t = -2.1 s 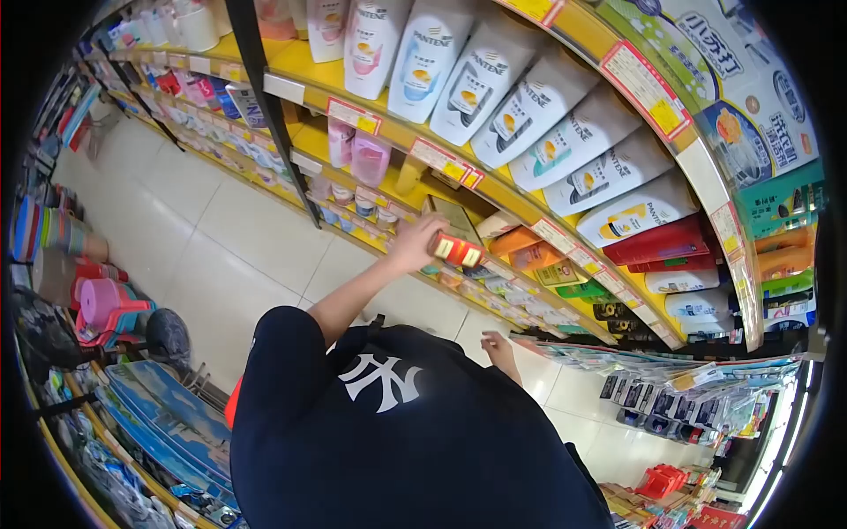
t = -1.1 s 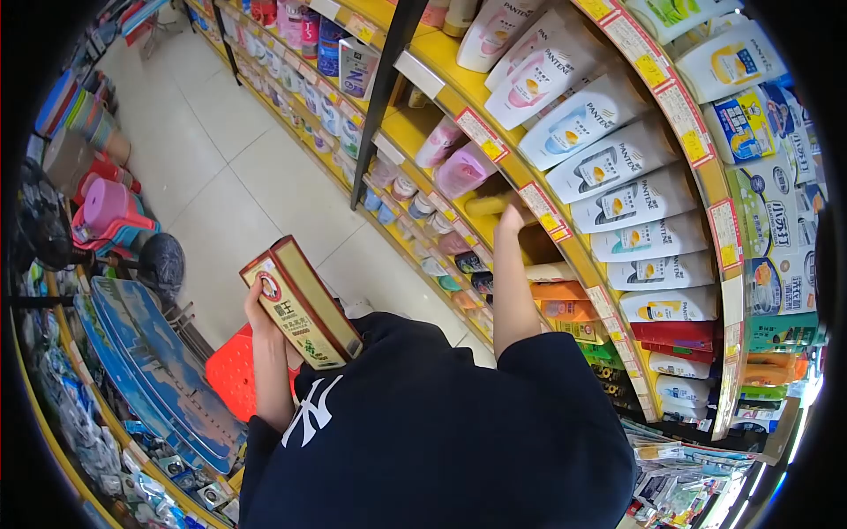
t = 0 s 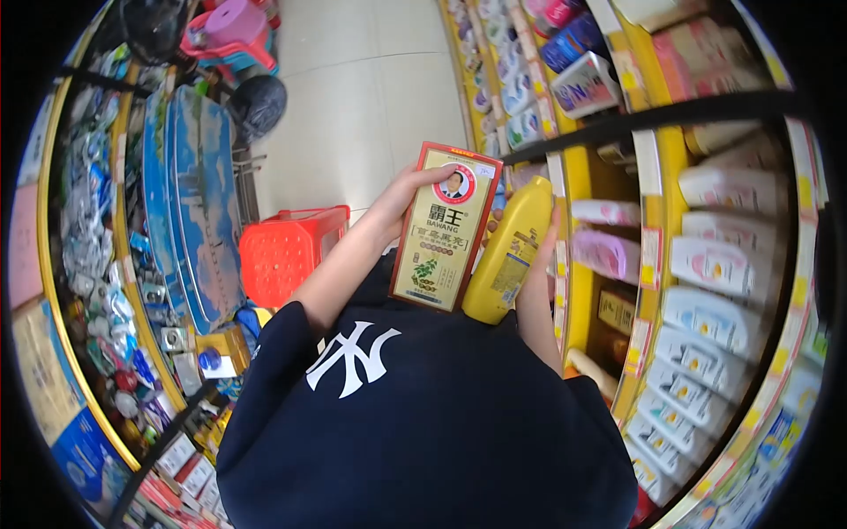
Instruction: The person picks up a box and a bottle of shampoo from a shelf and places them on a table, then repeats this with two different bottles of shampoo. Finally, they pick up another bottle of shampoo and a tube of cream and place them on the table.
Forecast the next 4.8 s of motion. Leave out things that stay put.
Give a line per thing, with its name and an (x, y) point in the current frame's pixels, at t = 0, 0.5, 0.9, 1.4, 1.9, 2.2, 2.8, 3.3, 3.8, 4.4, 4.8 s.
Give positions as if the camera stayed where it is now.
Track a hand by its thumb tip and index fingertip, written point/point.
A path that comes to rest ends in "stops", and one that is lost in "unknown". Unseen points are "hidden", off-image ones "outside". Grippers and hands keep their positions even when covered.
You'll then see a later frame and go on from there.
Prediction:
gold and red Bawang shampoo box: (445, 229) (409, 51) outside outside outside outside hidden hidden hidden hidden hidden
yellow shampoo bottle: (510, 251) (473, 63) outside outside outside outside hidden hidden hidden hidden hidden
left hand: (451, 166)/(461, 173) outside/(406, 7) outside outside unknown
right hand: (560, 209)/(510, 195) (500, 10)/(452, 14) outside outside outside unknown

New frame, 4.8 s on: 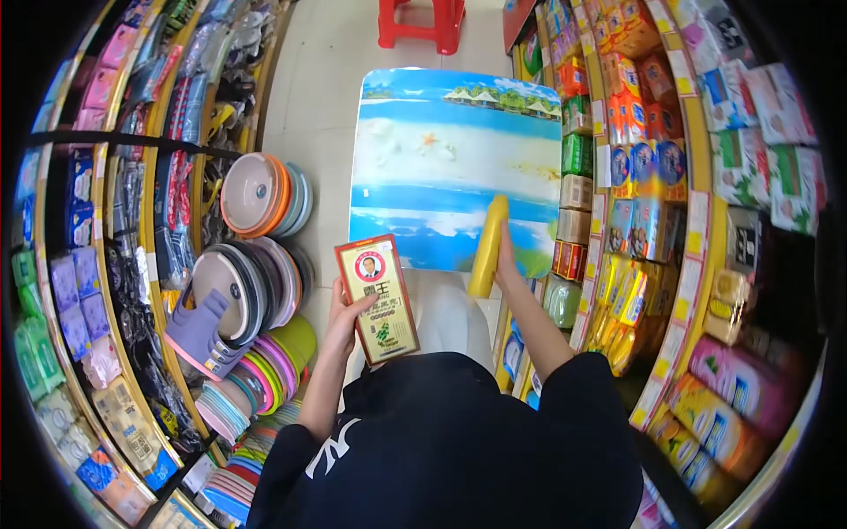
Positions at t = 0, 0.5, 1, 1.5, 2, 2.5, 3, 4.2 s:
gold and red Bawang shampoo box: (379, 300) (410, 233) (430, 211) (423, 209) stops
yellow shampoo bottle: (488, 247) (477, 217) (465, 215) (455, 217) stops
left hand: (374, 297)/(357, 272) (418, 221)/(401, 212) (435, 203)/(420, 188) (417, 190)/(394, 196) (337, 277)/(338, 301) (350, 263)/(352, 269) (372, 267)/(371, 268) (366, 273)/(366, 274)
right hand: (505, 223)/(484, 230) (473, 199)/(494, 207) (469, 201)/(485, 201) (461, 202)/(465, 205) (472, 303)/(492, 308) (480, 269)/(482, 284) (492, 301)/(493, 297) (484, 299)/(491, 294)

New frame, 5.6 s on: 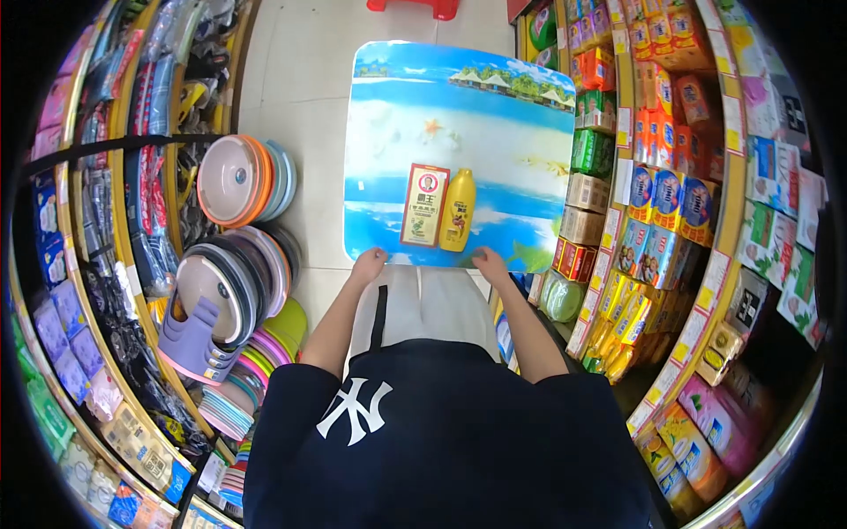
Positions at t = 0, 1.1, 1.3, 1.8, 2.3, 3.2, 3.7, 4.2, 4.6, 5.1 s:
gold and red Bawang shampoo box: (425, 205) (431, 208) (431, 212) (367, 255) (340, 268) (417, 407) (440, 444) (448, 470) (440, 487) (419, 510)
yellow shampoo bottle: (458, 210) (459, 215) (463, 220) (507, 259) (529, 315) outside outside outside outside outside
left hand: (386, 256)/(383, 256) (436, 214)/(418, 203) (432, 223)/(409, 208) (369, 278)/(346, 258) (344, 301)/(320, 282) (433, 398)/(455, 388) (432, 450)/(450, 448) (444, 475)/(456, 474) (439, 492)/(449, 491) (416, 515)/(425, 513)
right hand: (473, 260)/(478, 249) (449, 220)/(462, 213) (457, 228)/(470, 214) (509, 273)/(508, 254) (543, 334)/(515, 297) outside outside outside outside outside

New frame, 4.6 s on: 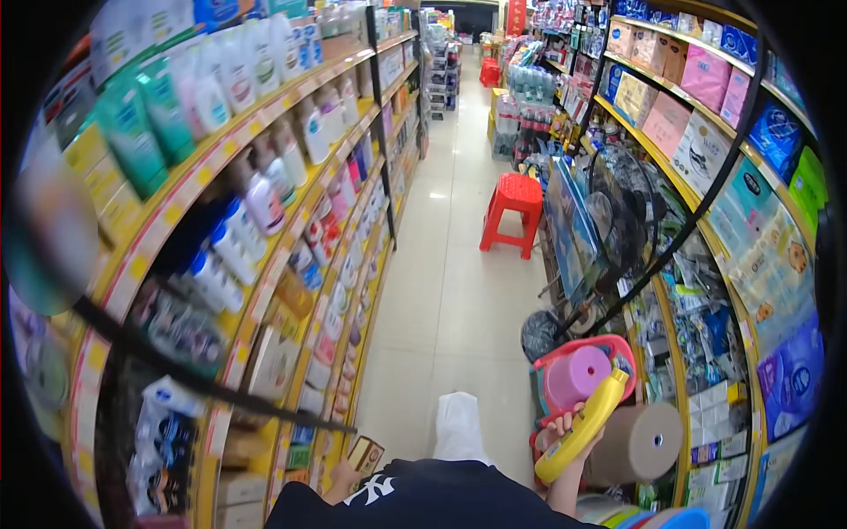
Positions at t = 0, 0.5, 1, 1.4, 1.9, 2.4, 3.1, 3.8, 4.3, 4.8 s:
gold and red Bawang shampoo box: (363, 458) (424, 298) (427, 209) (435, 160) (425, 95) (402, 89) stops
yellow shampoo bottle: (584, 426) (534, 195) (525, 116) (515, 106) (484, 92) (455, 95) (401, 104) (398, 107) (401, 94) (401, 94)
left hand: (361, 473)/(344, 461) (419, 342)/(401, 336) (422, 248)/(407, 245) (435, 187)/(422, 190) (424, 110)/(415, 113) (395, 102)/(388, 104) (400, 117)/(391, 117) (417, 122)/(412, 123) (420, 107)/(417, 109) (423, 92)/(421, 94)
right hand: (606, 422)/(578, 407) (540, 192)/(526, 186) (530, 118)/(522, 115) (520, 107)/(512, 104) (489, 88)/(480, 91) (457, 90)/(452, 95) (400, 99)/(396, 100) (398, 108)/(395, 107) (409, 54)/(407, 52) (399, 47)/(400, 42)

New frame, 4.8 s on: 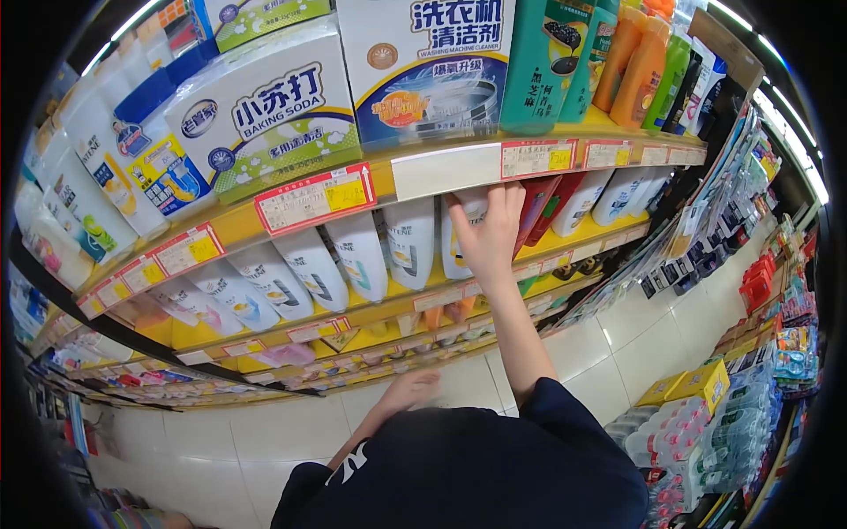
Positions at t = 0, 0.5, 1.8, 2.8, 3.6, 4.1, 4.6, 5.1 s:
white Pantene bottle with yellow label: (462, 235) (494, 253) (386, 369) (386, 408) (254, 502) (186, 520) (124, 500) (92, 483)
white Pantene bottle with dark gray label: (410, 241) (410, 241) (410, 241) (465, 279) (259, 472) (181, 487) (113, 463) (82, 444)
left hand: (434, 386)/(437, 375) (445, 356)/(447, 339) (410, 402)/(400, 356) (406, 430)/(401, 394) (240, 521)/(242, 492) outside/(170, 507) (115, 507)/(114, 489) unknown
right hand: (457, 200)/(487, 169) (468, 249)/(525, 231) (423, 232)/(453, 196) (455, 303)/(477, 245) (225, 447)/(228, 472) (156, 471)/(167, 496) (99, 453)/(101, 470) (72, 436)/(73, 452)

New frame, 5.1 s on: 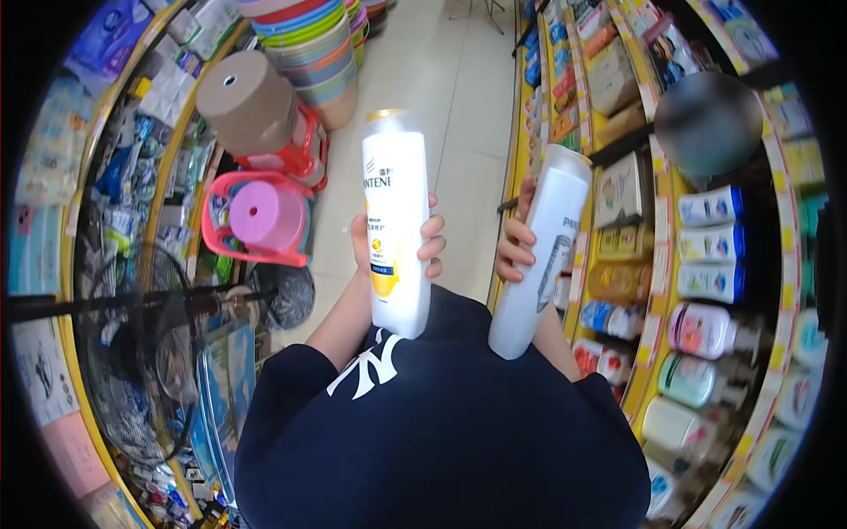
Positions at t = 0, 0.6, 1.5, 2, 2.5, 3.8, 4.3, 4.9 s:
white Pantene bottle with yellow label: (397, 226) outside outside outside outside outside outside outside
white Pantene bottle with dark gray label: (540, 253) (558, 30) outside outside outside outside stops
left hand: (354, 217)/(432, 200) outside outside outside outside outside outside outside
right hand: (579, 215)/(527, 177) (586, 44)/(559, 23) outside outside outside outside outside outside

